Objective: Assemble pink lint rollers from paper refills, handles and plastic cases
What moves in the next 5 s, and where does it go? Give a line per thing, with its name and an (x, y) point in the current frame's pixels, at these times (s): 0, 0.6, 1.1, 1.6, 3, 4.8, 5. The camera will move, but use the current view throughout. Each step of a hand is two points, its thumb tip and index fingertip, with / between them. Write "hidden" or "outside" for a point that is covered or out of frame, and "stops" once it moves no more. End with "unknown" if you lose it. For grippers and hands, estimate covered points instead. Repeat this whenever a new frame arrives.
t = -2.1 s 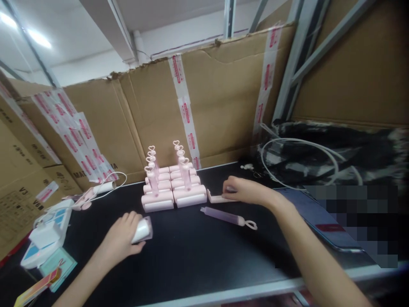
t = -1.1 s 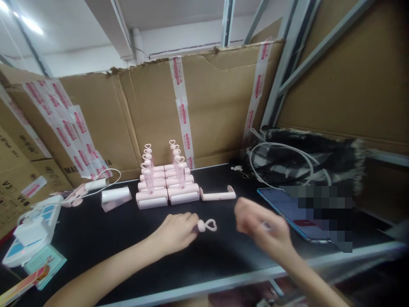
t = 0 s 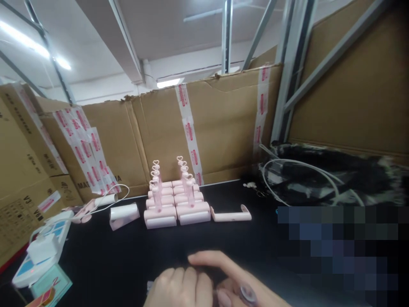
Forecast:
translucent pink handle tube: (179, 290) (167, 266) (160, 252) (136, 229) (125, 233) hidden hidden
clear-handled screwdriver: hidden hidden (238, 191) (229, 187) (260, 196) (244, 191) (239, 183)
pink heart-loop cap: (190, 179) (190, 179) (190, 179) (190, 179) (211, 236) (241, 203) (236, 208)
translucent pink handle tube: (190, 195) (190, 195) (190, 195) (190, 195) (190, 240) (176, 229) (193, 226)
translucent plastic case: (194, 219) (194, 219) (194, 219) (194, 219) (148, 243) (159, 255) (175, 255)
pink roller bracket: (193, 209) (193, 209) (193, 209) (193, 209) (163, 258) (164, 256) (181, 253)
white paper refill roll: (194, 217) (194, 217) (194, 217) (194, 217) (151, 242) (156, 259) (173, 256)

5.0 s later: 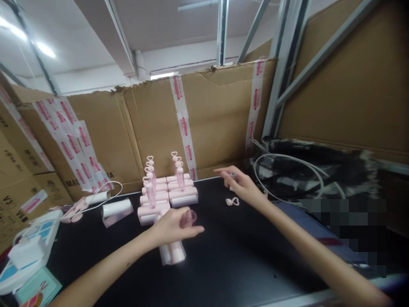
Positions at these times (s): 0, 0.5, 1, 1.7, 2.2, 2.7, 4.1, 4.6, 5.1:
translucent pink handle tube: hidden hidden hidden (115, 229) (125, 218) stops
clear-handled screwdriver: (233, 177) (220, 225) (233, 258) (266, 270) (247, 285) hidden (227, 299) (251, 288) (232, 219)
translucent pink handle tube: (187, 220) (205, 237) (223, 249) (252, 252) (227, 288) hidden (208, 199) stops
translucent plastic case: (170, 252) (174, 267) (159, 258) (147, 256) stops
pink roller bracket: (175, 247) (189, 258) (207, 249) (231, 245) (204, 269) (134, 269) (184, 237) (199, 224) (205, 191)
white paper refill roll: (167, 251) (177, 261) (194, 246) (214, 240) (188, 275) (116, 279) (175, 249) (195, 235) (200, 196)
left hand: (199, 227)/(186, 224) (198, 263)/(191, 230) (162, 236)/(163, 221) (116, 233)/(120, 225) (214, 298)/(198, 243) (134, 276)/(136, 263) (189, 255)/(177, 247) (209, 242)/(199, 232) (211, 197)/(207, 190)
right hand: (221, 174)/(214, 175) (207, 226)/(214, 226) (222, 256)/(220, 252) (243, 255)/(237, 244) (220, 276)/(224, 275) unknown

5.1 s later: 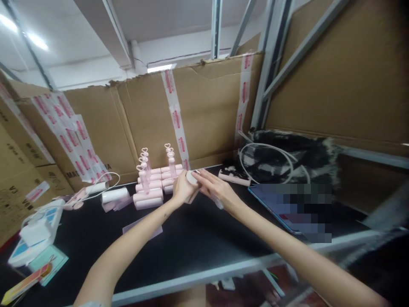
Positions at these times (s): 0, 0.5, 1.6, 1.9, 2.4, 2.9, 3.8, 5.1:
clear-handled screwdriver: (214, 198) hidden (172, 219) (169, 220) (172, 215) (155, 202) (157, 174) hidden
pink roller bracket: (195, 177) (212, 184) stops
white paper refill roll: (190, 182) (180, 178) (142, 217) (136, 225) (135, 223) (131, 212) (138, 207) (136, 229)
left hand: (199, 182)/(196, 176) (191, 173)/(184, 169) (142, 218)/(139, 205) (138, 222)/(139, 208) (141, 222)/(138, 208) (134, 208)/(138, 195) (140, 205)/(136, 198) (128, 240)/(130, 213)
right hand: (202, 185)/(193, 175) (224, 159)/(218, 163) (158, 217)/(149, 221) (155, 224)/(147, 230) (157, 206)/(146, 202) (147, 207)/(142, 205) (154, 163)/(149, 178) unknown

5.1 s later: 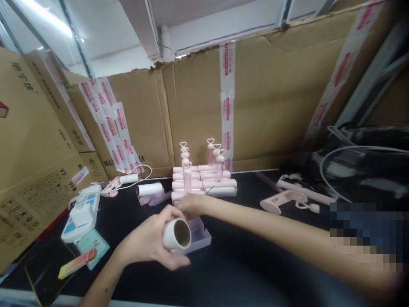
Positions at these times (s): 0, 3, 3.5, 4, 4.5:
white paper refill roll: (176, 235) (151, 201) stops
pink heart-loop cap: (220, 156) hidden hidden hidden (316, 170)
translucent pink handle tube: (220, 171) hidden hidden (212, 226) (223, 209)
translucent plastic case: (221, 192) hidden hidden (183, 207) (232, 247)
pink roller bracket: (220, 183) hidden hidden (173, 209) (222, 233)
white paper refill roll: (221, 190) hidden hidden (171, 214) (221, 244)

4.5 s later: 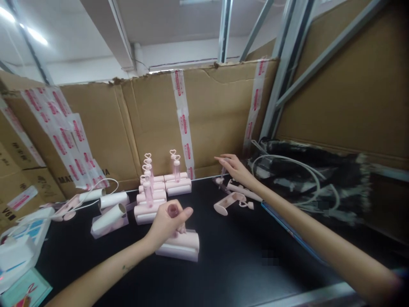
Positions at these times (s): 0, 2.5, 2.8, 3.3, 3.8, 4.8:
clear-handled screwdriver: hidden hidden hidden (258, 244) (222, 234) (235, 222)
translucent pink handle tube: (176, 216) (259, 221) (213, 182) (215, 188) stops
translucent plastic case: (178, 252) (182, 231) stops
pink roller bracket: (180, 239) (107, 261) (169, 227) (184, 228) (178, 237) (190, 192)
white paper refill roll: (178, 250) (88, 284) (155, 237) (171, 237) (169, 231) (184, 200)
left hand: (190, 206)/(178, 215) (123, 253)/(129, 227) (169, 220)/(163, 207) (190, 224)/(182, 212) (187, 221)/(181, 211) (200, 200)/(194, 189)
right hand: (222, 158)/(216, 158) (244, 216)/(249, 213) (210, 183)/(215, 180) (259, 227)/(223, 234) (203, 223)/(186, 212) (217, 207)/(203, 197)

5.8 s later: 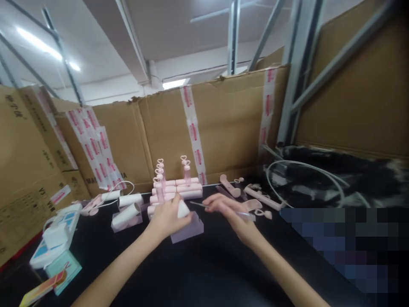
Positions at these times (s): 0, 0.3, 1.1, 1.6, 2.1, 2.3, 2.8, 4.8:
clear-handled screwdriver: (230, 211) (217, 230) (219, 226) hidden hidden hidden (230, 198) (196, 235)
translucent plastic case: (188, 229) (188, 229) (188, 229) (188, 229) (188, 229) (188, 229) (191, 228) (122, 221)
white paper refill roll: (180, 209) (166, 220) (169, 219) (181, 192) (166, 188) (188, 206) (191, 224) (122, 216)
round pink end plug: hidden (179, 221) (180, 217) (191, 226) (191, 226) hidden hidden hidden
pink lint roller with heart handle: (158, 209) (158, 209) (158, 209) (158, 209) (158, 209) (158, 209) (158, 209) (158, 243)
left hand: (190, 213)/(184, 202) (178, 224)/(174, 214) (175, 225)/(170, 213) (193, 194)/(187, 184) (182, 192)/(169, 175) (193, 212)/(186, 195) (190, 243)/(193, 219) (200, 242)/(202, 242)
right hand: (220, 200)/(212, 211) (201, 220)/(198, 232) (202, 215)/(201, 225) (182, 184)/(185, 172) (186, 210)/(184, 212) (196, 222)/(196, 217) (238, 171)/(238, 182) (183, 234)/(172, 215)

